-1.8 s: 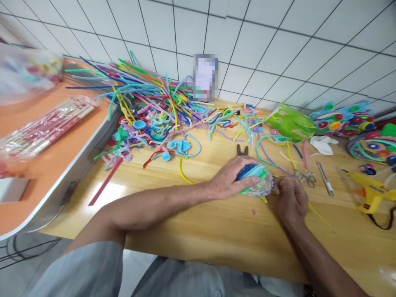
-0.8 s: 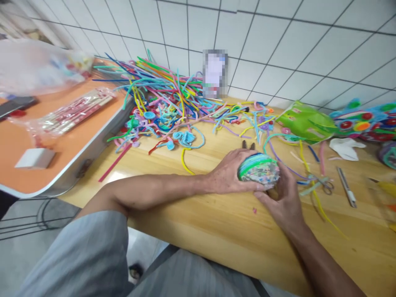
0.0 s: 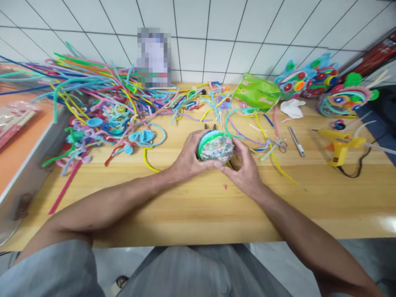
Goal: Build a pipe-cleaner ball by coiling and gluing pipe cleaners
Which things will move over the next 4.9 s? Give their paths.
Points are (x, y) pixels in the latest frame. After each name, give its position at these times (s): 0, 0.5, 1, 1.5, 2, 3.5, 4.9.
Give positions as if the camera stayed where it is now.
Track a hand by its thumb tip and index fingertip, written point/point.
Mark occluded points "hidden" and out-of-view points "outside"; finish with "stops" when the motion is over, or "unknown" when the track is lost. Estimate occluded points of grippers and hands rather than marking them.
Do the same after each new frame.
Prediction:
left hand: (220, 168)/(211, 132) (213, 154)/(207, 129) (217, 168)/(212, 132) (218, 168)/(211, 132) (219, 167)/(211, 135) (237, 179)/(238, 177) (224, 175)/(224, 184)
right hand: (216, 166)/(230, 138) (220, 164)/(232, 137) (218, 165)/(226, 140) (220, 164)/(228, 139) (222, 163)/(228, 140) (247, 180)/(244, 178) (232, 180)/(233, 179)

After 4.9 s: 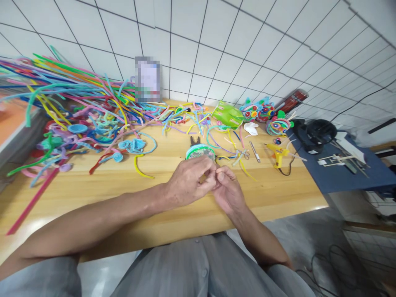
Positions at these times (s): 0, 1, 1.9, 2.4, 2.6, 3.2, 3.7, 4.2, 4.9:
left hand: (212, 172)/(213, 178) (220, 178)/(215, 181) (216, 183)/(212, 186) (218, 191)/(212, 198) (217, 194)/(216, 197) (210, 184)/(217, 174) (199, 174)/(191, 142) (200, 173)/(195, 146) (201, 172)/(196, 145)
right hand: (218, 174)/(217, 175) (219, 179)/(220, 178) (226, 180)/(222, 178) (225, 183)/(222, 185) (239, 180)/(240, 185) (236, 169)/(243, 177) (218, 160)/(220, 150) (205, 174)/(214, 150) (203, 173)/(213, 147)

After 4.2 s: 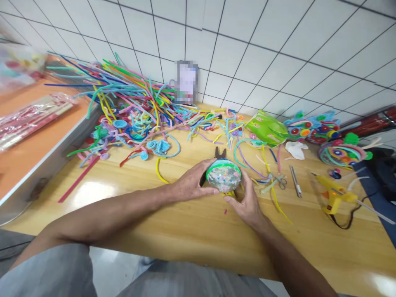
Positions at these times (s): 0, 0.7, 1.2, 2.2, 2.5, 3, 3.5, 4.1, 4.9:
right hand: (224, 194)/(240, 168) (222, 191)/(240, 165) (219, 191)/(239, 165) (219, 192)/(238, 165) (220, 190)/(237, 164) (221, 191)/(239, 162) (238, 180)/(243, 159) (232, 184)/(236, 164) (232, 187)/(237, 164)

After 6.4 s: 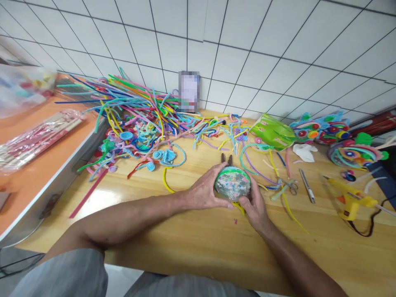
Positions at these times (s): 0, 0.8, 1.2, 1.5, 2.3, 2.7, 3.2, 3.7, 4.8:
left hand: (234, 212)/(229, 163) (232, 210)/(229, 164) (230, 206)/(227, 164) (228, 199)/(226, 166) (229, 203)/(226, 163) (231, 202)/(228, 165) (217, 169)/(214, 154) (212, 166)/(210, 158) (207, 171)/(207, 176)
right hand: (241, 196)/(243, 172) (235, 200)/(244, 172) (240, 199)/(244, 170) (242, 196)/(250, 171) (254, 189)/(255, 170) (243, 194)/(248, 171) (276, 177)/(268, 169) (347, 186)/(328, 179) (291, 181)/(289, 177)

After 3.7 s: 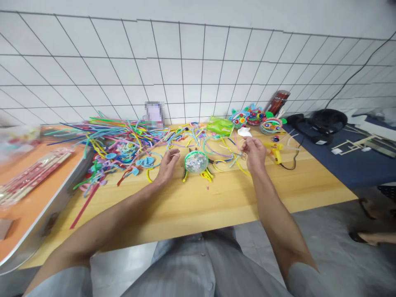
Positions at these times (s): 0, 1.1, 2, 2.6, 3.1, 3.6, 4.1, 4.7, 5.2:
left hand: (179, 154)/(178, 151) (177, 159)/(180, 165) (180, 163)/(183, 169) (180, 163)/(183, 169) (180, 163)/(183, 170) (179, 158)/(183, 167) (161, 134)/(164, 137) unknown
right hand: (248, 136)/(245, 138) (238, 151)/(239, 151) (236, 155)/(238, 152) (235, 154)/(234, 152) (235, 156)/(235, 154) (241, 153)/(241, 152) (234, 148)/(234, 148) (231, 154)/(232, 154) (231, 154)/(231, 155)

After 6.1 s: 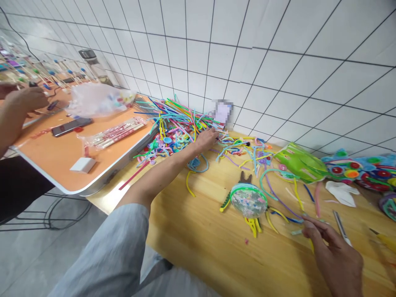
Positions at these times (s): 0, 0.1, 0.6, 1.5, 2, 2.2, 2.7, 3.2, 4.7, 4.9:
pink pipe cleaner: hidden hidden hidden (225, 136) (223, 136) (223, 136) (229, 140) (275, 150) (311, 267) (300, 269)
left hand: (217, 140)/(216, 139) (218, 141)/(216, 140) (215, 142)/(216, 141) (217, 139)/(220, 137) (217, 140)/(221, 139) (216, 140)/(220, 140) (216, 140)/(219, 141) (214, 140)/(217, 141) (256, 237)/(245, 234) (255, 260)/(235, 254)
right hand: (305, 223)/(304, 218) (306, 224)/(304, 218) (304, 221)/(303, 218) (240, 143)/(239, 144) (223, 137)/(222, 139) (224, 136)/(223, 140) (243, 145)/(241, 150) (318, 163)/(312, 169) outside outside

